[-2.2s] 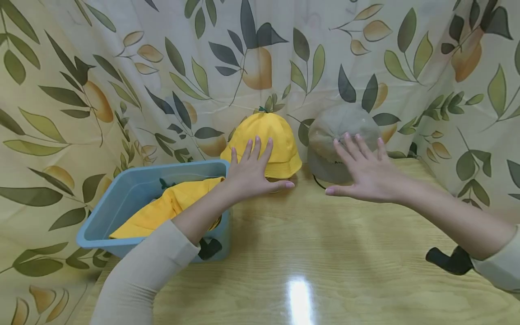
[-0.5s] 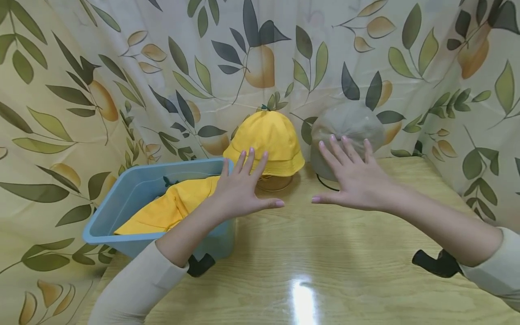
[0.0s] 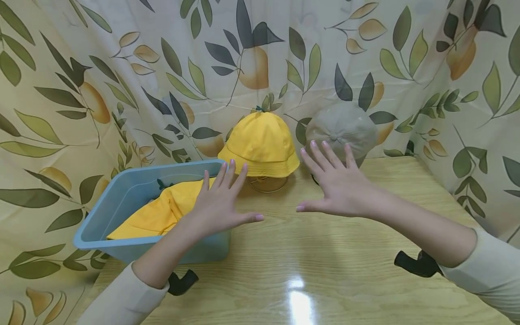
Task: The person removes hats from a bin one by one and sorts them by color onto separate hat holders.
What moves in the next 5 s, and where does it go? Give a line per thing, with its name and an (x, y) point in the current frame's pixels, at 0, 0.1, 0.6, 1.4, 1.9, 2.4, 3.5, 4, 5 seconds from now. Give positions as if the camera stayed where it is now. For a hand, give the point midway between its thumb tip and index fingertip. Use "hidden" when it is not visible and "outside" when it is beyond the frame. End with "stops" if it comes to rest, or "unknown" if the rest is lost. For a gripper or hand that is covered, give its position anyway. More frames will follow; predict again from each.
blue plastic bin: (153, 213) (153, 213) (153, 213) (153, 213) (153, 213) (153, 213) (163, 214) (165, 212) (178, 212)
yellow bucket hat: (169, 209) (169, 209) (169, 209) (169, 209) (169, 209) (169, 209) (175, 210) (177, 209) (187, 209)

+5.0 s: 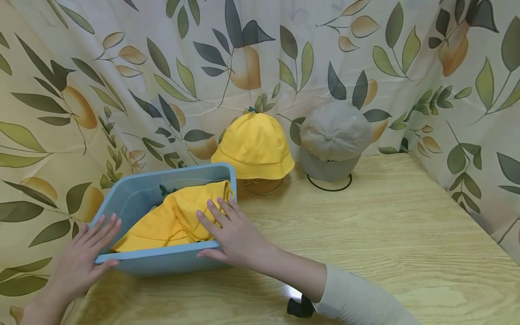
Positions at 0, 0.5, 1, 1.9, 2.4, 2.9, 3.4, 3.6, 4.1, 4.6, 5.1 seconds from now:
blue plastic bin: (169, 220) (174, 220) (179, 220) (188, 219) (196, 219) (206, 218) (216, 218) (219, 218) (226, 218) (231, 217) (239, 218)
yellow bucket hat: (179, 217) (184, 216) (189, 215) (196, 215) (203, 214) (211, 214) (221, 214) (225, 214) (231, 214) (236, 213) (243, 214)
right hand: (207, 234) (213, 235) (219, 235) (231, 234) (242, 233) (252, 232) (266, 231) (271, 231) (277, 231) (281, 230) (292, 233)

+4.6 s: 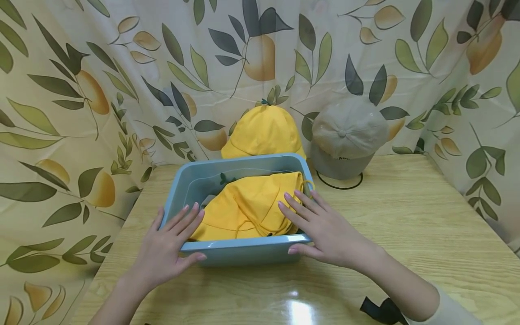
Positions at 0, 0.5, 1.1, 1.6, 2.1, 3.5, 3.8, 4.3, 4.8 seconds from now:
blue plastic bin: (242, 211) (250, 213) (262, 212) (276, 213) (285, 213) (309, 210) (312, 209) stops
yellow bucket hat: (249, 208) (256, 209) (268, 209) (281, 209) (290, 209) (314, 206) (316, 205) stops
left hand: (214, 233) (221, 232) (234, 232) (247, 231) (258, 230) (286, 229) (291, 228) (294, 224) (289, 212)
right hand: (292, 227) (303, 231) (315, 234) (330, 234) (340, 232) (366, 229) (369, 227) stops

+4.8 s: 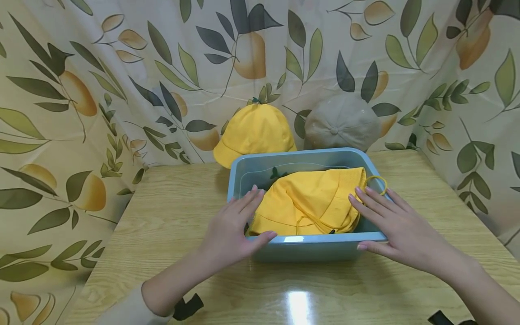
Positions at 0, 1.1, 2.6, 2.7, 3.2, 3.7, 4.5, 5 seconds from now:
yellow bucket hat: (310, 202) (310, 201) (304, 169) (301, 165) (311, 133) (279, 141) (299, 139) (297, 116)
left hand: (280, 212) (275, 212) (273, 169) (271, 169) (271, 154) (252, 152) (268, 162) (246, 151)
right hand: (361, 222) (360, 222) (355, 211) (339, 205) (285, 189) (335, 159) (363, 118) (384, 112)

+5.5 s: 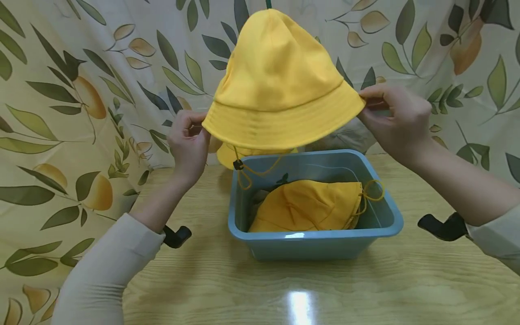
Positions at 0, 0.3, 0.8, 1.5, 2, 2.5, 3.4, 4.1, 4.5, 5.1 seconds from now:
yellow bucket hat: (278, 83) (256, 55) (226, 52) (247, 94) (255, 124) (258, 127) stops
left hand: (221, 119) (191, 84) (177, 86) (214, 118) (229, 144) (231, 151) (235, 128) (268, 104) (298, 105) (343, 159)
right hand: (366, 98) (348, 70) (305, 67) (312, 110) (319, 133) (316, 141) (333, 131) (367, 186) (376, 214) (368, 219)

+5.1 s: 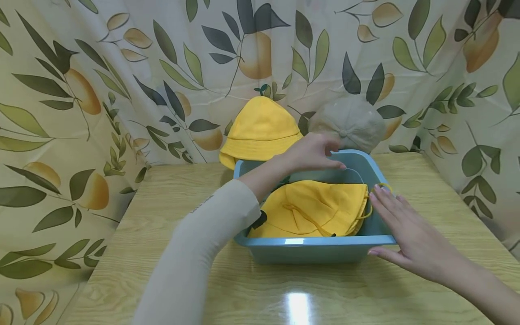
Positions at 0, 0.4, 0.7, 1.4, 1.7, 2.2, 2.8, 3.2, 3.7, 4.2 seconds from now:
yellow bucket hat: (311, 209) (311, 209) (311, 209) (318, 213) (314, 212) (307, 204) (303, 192) (302, 187) stops
left hand: (351, 160) (364, 184) (368, 189) (356, 190) (343, 184) (335, 168) (319, 140) (309, 130) (303, 123) (288, 158)
right hand: (379, 224) (375, 228) (374, 231) (375, 229) (374, 229) (379, 223) (345, 153) (337, 146) (337, 171) (344, 161)

